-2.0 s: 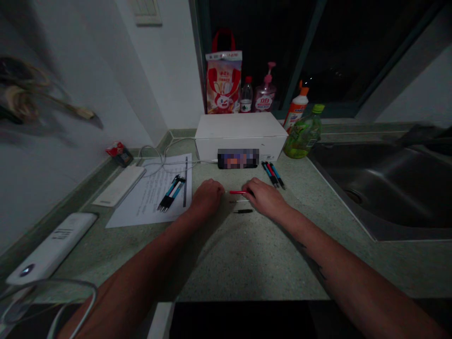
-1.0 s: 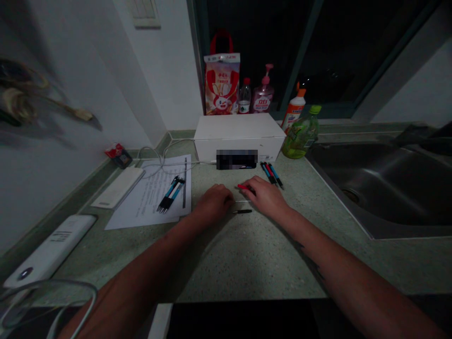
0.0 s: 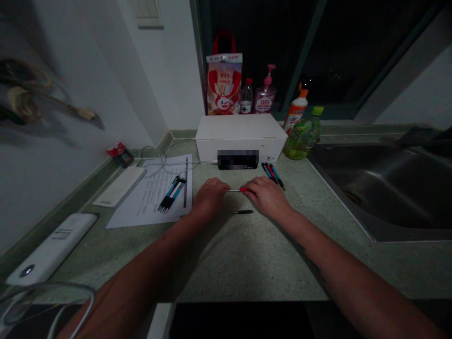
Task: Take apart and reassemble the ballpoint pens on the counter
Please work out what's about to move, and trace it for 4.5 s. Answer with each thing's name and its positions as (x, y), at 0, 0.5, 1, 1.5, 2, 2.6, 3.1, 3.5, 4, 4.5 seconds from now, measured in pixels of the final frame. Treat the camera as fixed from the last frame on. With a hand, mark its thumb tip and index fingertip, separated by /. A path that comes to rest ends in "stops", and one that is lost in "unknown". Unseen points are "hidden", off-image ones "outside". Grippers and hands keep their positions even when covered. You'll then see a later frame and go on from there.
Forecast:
black pen grip section: (244, 212) (245, 212) (226, 185) (228, 188) (232, 192) (232, 192) (232, 190) (233, 190) (232, 189) (230, 185)
left hand: (225, 189)/(230, 194) (239, 208)/(239, 204) (221, 187)/(223, 189) (223, 189)/(225, 190) (227, 192)/(229, 193) (228, 190)/(229, 192) (229, 192)/(229, 190) (228, 190)/(229, 189) (229, 190)/(229, 190) (224, 186)/(224, 186)
right hand: (244, 191)/(242, 191) (250, 189)/(239, 185) (253, 187)/(243, 184) (252, 191)/(240, 188) (242, 194)/(239, 194) (242, 192)/(237, 193) (241, 192)/(237, 193) (242, 192)/(237, 193) (241, 192)/(236, 193) (244, 183)/(245, 183)

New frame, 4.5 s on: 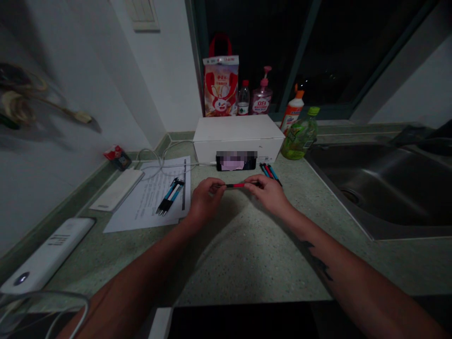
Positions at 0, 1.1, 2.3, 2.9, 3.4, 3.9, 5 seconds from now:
red ballpoint pen (barrel): (239, 186) (248, 186) (280, 166) (278, 174) stops
black pen grip section: (229, 186) (240, 198) hidden hidden hidden (282, 184) (282, 184)
blue ballpoint pen (barrel): (174, 193) (174, 193) (174, 193) (181, 190) (187, 188) (229, 191) (241, 192)
left hand: (223, 188)/(223, 187) (236, 206)/(237, 206) (228, 199)/(232, 193) (203, 187)/(201, 182) (186, 188)/(188, 189) (221, 194)/(227, 191) (227, 193)/(228, 197)
right hand: (243, 184)/(244, 184) (247, 178)/(248, 164) (278, 173)/(279, 172) (277, 175)/(278, 175) (273, 175)/(274, 174) (239, 196)/(234, 187) (242, 195)/(236, 196)

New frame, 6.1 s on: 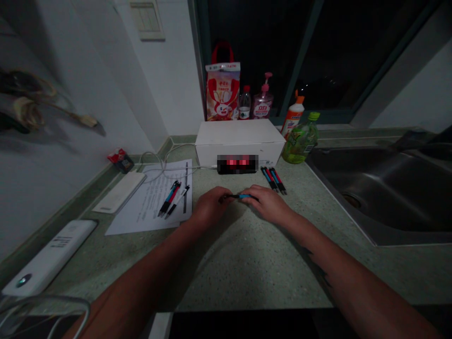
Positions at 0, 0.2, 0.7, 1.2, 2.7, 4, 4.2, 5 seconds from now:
blue ballpoint pen (barrel): (244, 197) (245, 197) (252, 186) (246, 191) (246, 192) (238, 202) stops
black pen grip section: (232, 196) (229, 197) (221, 191) (219, 199) (222, 202) stops
thin white pen refill: hidden hidden (239, 186) (234, 193) (236, 194) (231, 197) (231, 197) (236, 198)
left hand: (230, 198)/(230, 198) (230, 199)/(231, 199) (221, 193)/(223, 193) (224, 199)/(226, 194) (230, 199)/(234, 201) (217, 197)/(218, 201) (216, 196)/(217, 198) (224, 197)/(226, 201)
right hand: (243, 199)/(239, 198) (244, 199)/(239, 198) (254, 188)/(248, 187) (249, 193)/(243, 192) (246, 194)/(242, 193) (245, 201)/(242, 198) (245, 200)/(242, 198) (242, 200)/(239, 199)

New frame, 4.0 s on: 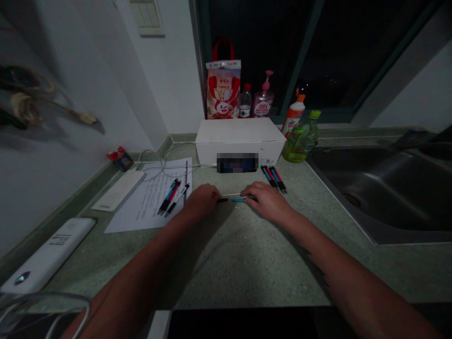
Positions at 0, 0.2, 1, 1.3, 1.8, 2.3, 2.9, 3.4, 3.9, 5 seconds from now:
black pen grip section: (222, 201) (222, 201) (222, 201) (222, 201) (222, 201) (224, 203) (228, 196) (235, 198) (236, 197) (247, 193)
thin white pen refill: (231, 195) (231, 195) (237, 196) (251, 205) (240, 211) (240, 209) (237, 206) stops
left hand: (218, 195)/(219, 199) (217, 195)/(218, 197) (224, 195)/(227, 200) (224, 199)/(226, 203) (219, 197)/(219, 198) (217, 203)/(216, 206) (222, 198)/(224, 199) (228, 198)/(234, 196) (231, 196)/(234, 196) (228, 195)/(230, 196)
right hand: (245, 200)/(242, 197) (246, 199)/(242, 196) (242, 198)/(239, 198) (254, 204)/(250, 206) (250, 210)/(248, 214) (250, 205)/(249, 209) (249, 204)/(249, 208) (237, 205)/(235, 206) (237, 196)/(238, 200) (241, 200)/(239, 197)

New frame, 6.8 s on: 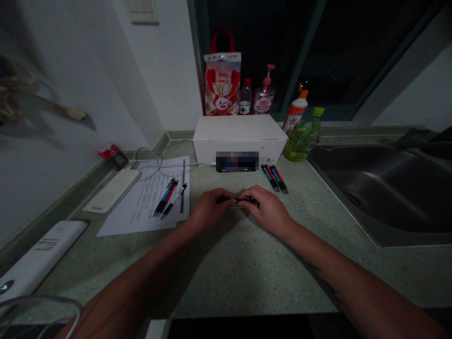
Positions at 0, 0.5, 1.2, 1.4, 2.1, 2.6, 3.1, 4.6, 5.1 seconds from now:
blue ballpoint pen (barrel): (238, 201) (238, 201) (238, 201) (238, 201) (238, 201) (238, 201) (238, 201) (241, 199) (246, 193)
black pen grip section: (242, 200) (239, 197) (242, 198) (239, 197) (244, 218) stops
left hand: (234, 201)/(235, 202) (233, 199)/(234, 199) (231, 198)/(233, 198) (232, 199)/(234, 200) (232, 213)/(234, 214) (223, 203)/(224, 208) (224, 207)/(226, 211) (229, 199)/(231, 198) (223, 200)/(226, 203)
right hand: (240, 202)/(239, 202) (241, 198)/(240, 201) (241, 200)/(240, 198) (243, 197)/(241, 202) (249, 206)/(247, 209) (249, 206)/(247, 209) (248, 205)/(247, 209) (243, 202)/(242, 200) (250, 195)/(249, 194)

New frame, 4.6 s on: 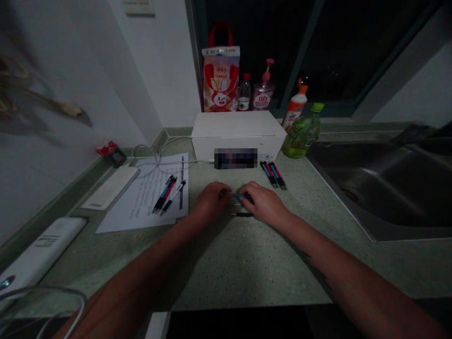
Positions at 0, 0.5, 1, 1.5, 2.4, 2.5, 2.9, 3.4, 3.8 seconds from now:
blue ballpoint pen (barrel): (239, 196) (244, 189) (247, 190) (244, 195) (248, 190) (247, 190) (241, 198) stops
black pen grip section: (244, 215) (244, 215) (244, 215) (244, 215) (220, 187) (221, 188) (231, 197) stops
thin white pen refill: (237, 204) (238, 198) (233, 190) (234, 198) (236, 189) (236, 189) hidden hidden hidden
left hand: (227, 196)/(230, 195) (222, 197)/(225, 200) (219, 190)/(224, 194) (232, 202)/(235, 195) (217, 189)/(220, 191) (217, 190)/(221, 191) (228, 197)/(232, 199) (227, 200)/(231, 199) (229, 202)/(232, 202)
right hand: (242, 198)/(240, 197) (249, 191)/(248, 191) (250, 192)/(247, 191) (244, 198)/(241, 196) (248, 191)/(246, 190) (248, 191)/(246, 191) (240, 199)/(238, 199) (240, 198)/(237, 199) (238, 200)/(238, 203)

